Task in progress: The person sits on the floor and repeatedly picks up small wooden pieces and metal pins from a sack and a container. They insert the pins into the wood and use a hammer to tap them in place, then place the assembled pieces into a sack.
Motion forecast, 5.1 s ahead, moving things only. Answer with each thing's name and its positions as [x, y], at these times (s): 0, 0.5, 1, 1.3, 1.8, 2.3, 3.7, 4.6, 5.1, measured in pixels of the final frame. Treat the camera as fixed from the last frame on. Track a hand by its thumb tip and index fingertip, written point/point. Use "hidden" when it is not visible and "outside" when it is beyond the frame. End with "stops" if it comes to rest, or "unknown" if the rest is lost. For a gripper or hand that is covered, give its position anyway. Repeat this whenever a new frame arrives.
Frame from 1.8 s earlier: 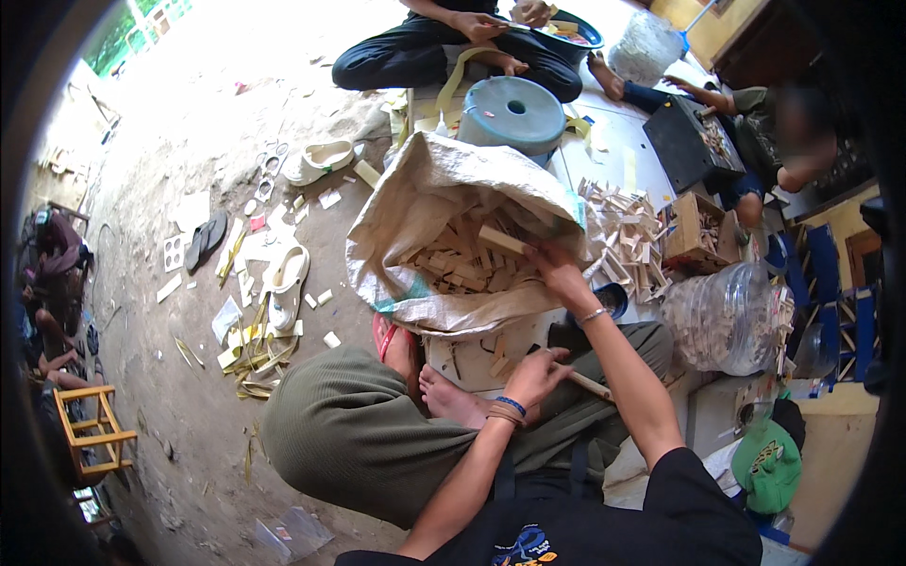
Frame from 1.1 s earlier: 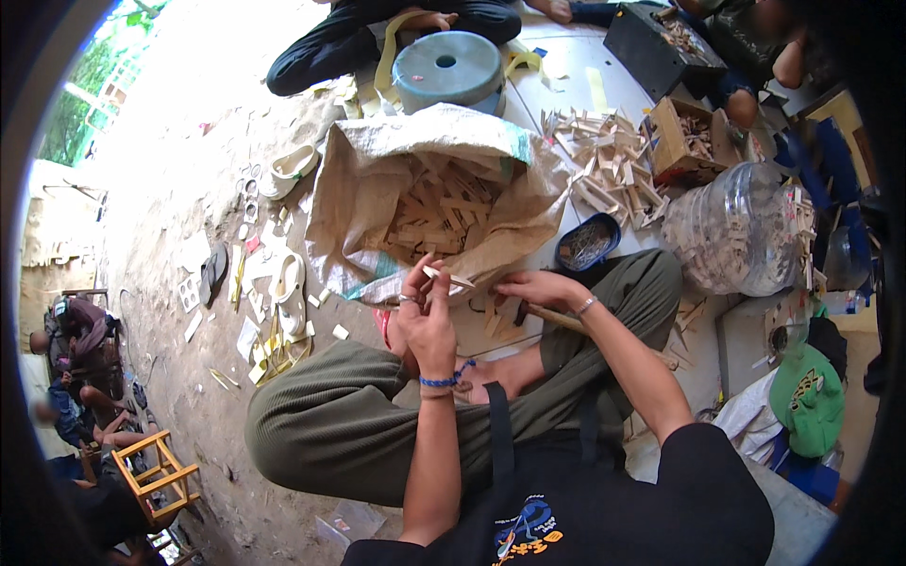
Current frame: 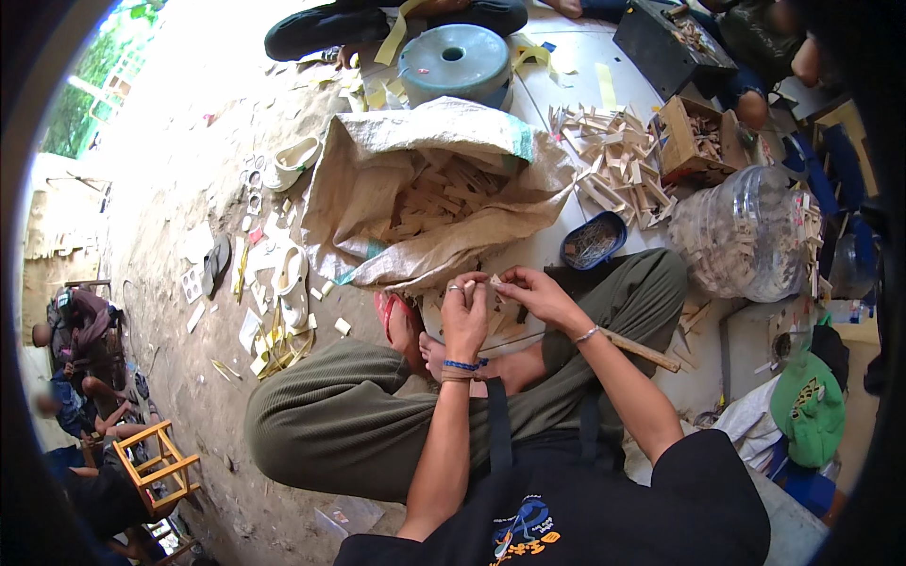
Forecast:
long pale wooden strip: [464, 287] [494, 292] [495, 290] [499, 291] [494, 300] [505, 299] [508, 300] stops
short pale wooden piece: [495, 280] [514, 280] [514, 281] [515, 282] [514, 282] [515, 283] [517, 288] stops
left hand: [480, 283]/[479, 275] [503, 288]/[503, 273] [503, 287]/[504, 275] [506, 290]/[504, 277] [502, 299]/[494, 288] [514, 294]/[507, 288] stops
right hand: [499, 286]/[498, 286] [520, 282]/[511, 287] [519, 278]/[509, 283] [520, 277]/[510, 280] [517, 279]/[519, 275] [517, 284]/[520, 278] [518, 282]/[526, 277] stops

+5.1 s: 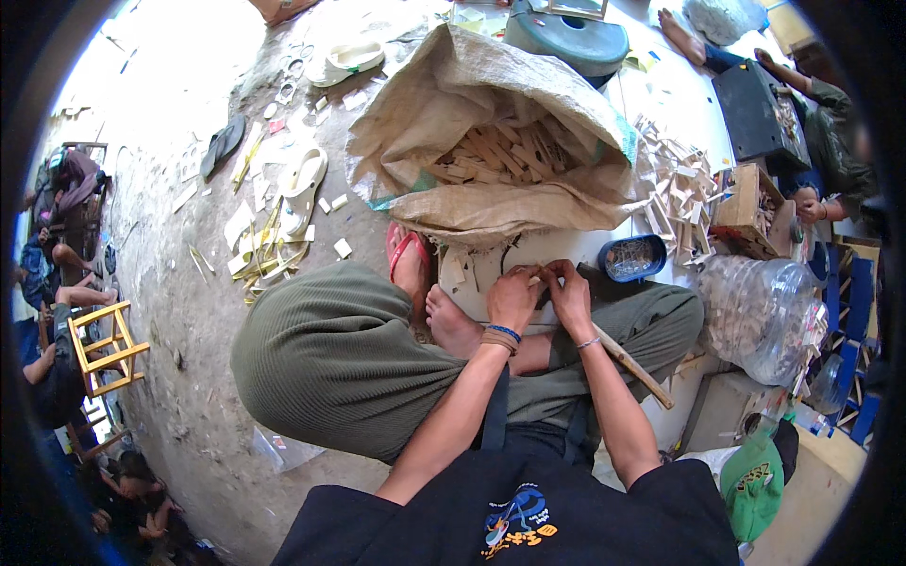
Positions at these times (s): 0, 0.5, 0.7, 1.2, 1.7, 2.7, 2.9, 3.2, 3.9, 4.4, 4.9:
long pale wooden strip: [534, 280] [523, 275] [522, 275] [526, 279] [528, 280] [528, 275] [542, 267] [595, 253] [559, 244] [570, 271] [572, 281]
short pale wooden piece: [545, 273] [541, 269] [539, 270] [540, 271] [540, 271] hidden hidden hidden [573, 261] [582, 271] [588, 277]
left hand: [534, 281]/[535, 269] [532, 270]/[528, 265] [532, 269]/[526, 264] [536, 275]/[530, 264] [537, 276]/[532, 265] [530, 273]/[532, 264] [555, 260]/[550, 254] [611, 256]/[602, 249] [562, 253]/[559, 236] [574, 277]/[575, 263] [582, 284]/[583, 267]
right hand: [547, 269]/[551, 267] [545, 265]/[548, 263] [546, 267]/[550, 266] [546, 267]/[549, 269] [547, 267]/[550, 267] [544, 268]/[544, 266] [536, 268]/[538, 264] [521, 271]/[524, 263] [578, 265]/[572, 258] [592, 271]/[584, 266] [597, 275]/[591, 274]

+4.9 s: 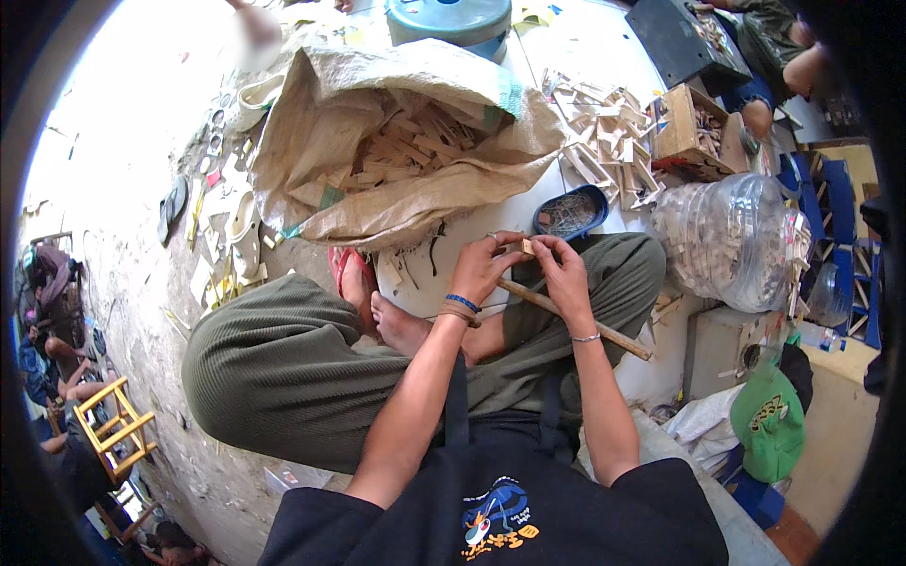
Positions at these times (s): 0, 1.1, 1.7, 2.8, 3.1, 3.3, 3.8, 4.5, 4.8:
right hand: [536, 242]/[532, 242] [541, 243]/[538, 243] [539, 243]/[537, 242] [573, 227]/[581, 219] [578, 217]/[581, 212] [583, 212]/[585, 212] [554, 247]/[553, 240] [541, 252]/[540, 246] [539, 251]/[537, 245]

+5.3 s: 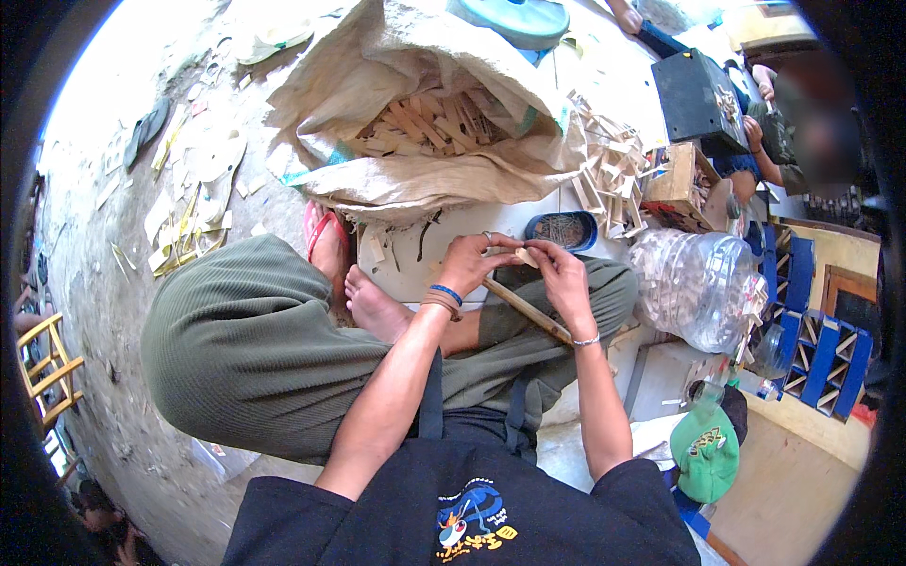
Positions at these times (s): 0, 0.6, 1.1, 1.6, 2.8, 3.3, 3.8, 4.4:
short pale wooden piece: [525, 256] [493, 214] [501, 225] [511, 230] [516, 244] hidden hidden [517, 243]
left hand: [513, 259]/[515, 245] [478, 226]/[475, 212] [487, 233]/[483, 219] [500, 236]/[495, 223] [512, 251]/[511, 235] stops
right hand: [536, 249]/[534, 241] [533, 230]/[531, 223] [513, 247]/[507, 246] [538, 223]/[538, 217] [524, 250]/[525, 242] [524, 252]/[524, 243] [522, 254]/[518, 243] [527, 240]/[524, 234]

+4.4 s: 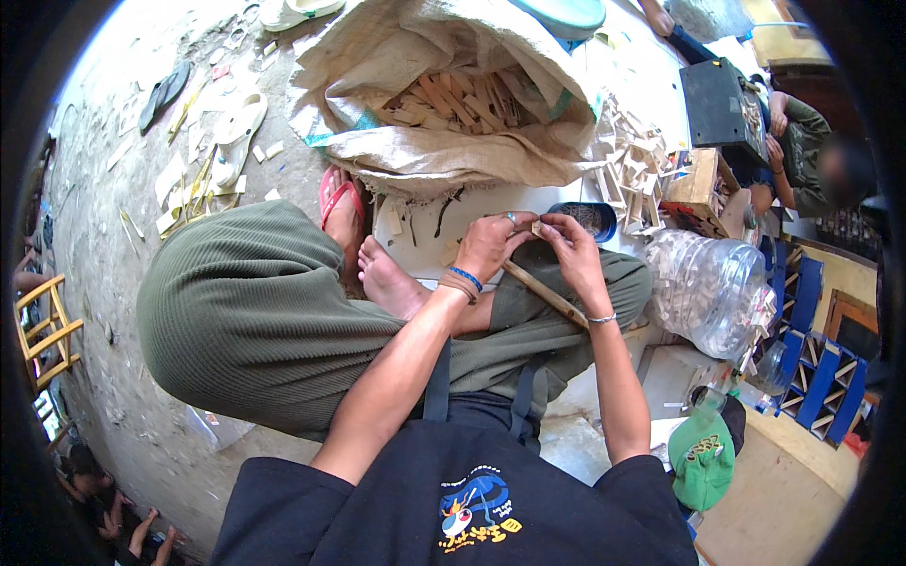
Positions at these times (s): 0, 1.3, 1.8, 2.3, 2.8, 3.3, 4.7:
wooden-handled hammer: [559, 303] [559, 303] [559, 303] [559, 303] [559, 303] [559, 303] [570, 280]
right hand: [547, 226]/[544, 220] [541, 225]/[537, 223] [541, 226]/[538, 223] [540, 226]/[542, 222] [538, 226]/[542, 224] [559, 237]/[566, 241] [565, 304]/[578, 271]

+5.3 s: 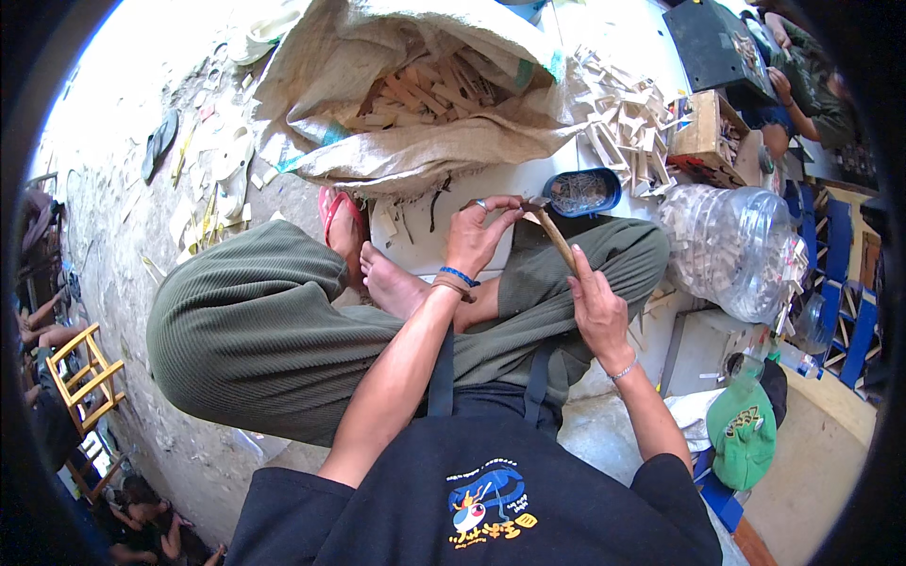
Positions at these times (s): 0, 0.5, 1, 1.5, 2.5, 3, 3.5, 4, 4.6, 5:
wooden-handled hammer: [571, 259] [576, 260] [570, 262] [572, 258] [642, 231] [682, 253] [689, 256] [690, 254] [682, 248] [634, 253]
long pale wooden strip: hidden hidden hidden hidden [542, 239] [604, 246] [618, 260] [616, 256] [614, 249] [516, 209]
short pale wooden piece: [531, 216] [528, 210] [528, 204] [531, 204] [569, 196] [634, 245] [644, 258] [643, 256] [637, 248] [550, 207]
left hand: [517, 211]/[516, 202] [520, 216]/[515, 199] [519, 213]/[508, 189] [520, 212]/[507, 190] [551, 213]/[552, 195] [604, 266]/[620, 221] [610, 279]/[639, 235] [611, 275]/[637, 230] [610, 270]/[632, 224] [513, 227]/[531, 188]
right hand: [573, 281]/[577, 245] [576, 281]/[588, 244] [568, 283]/[578, 246] [567, 282]/[580, 246] [619, 232]/[620, 223] [640, 264]/[656, 253] [643, 276]/[646, 244] [643, 269]/[646, 243] [638, 262]/[639, 238] [620, 267]/[629, 253]

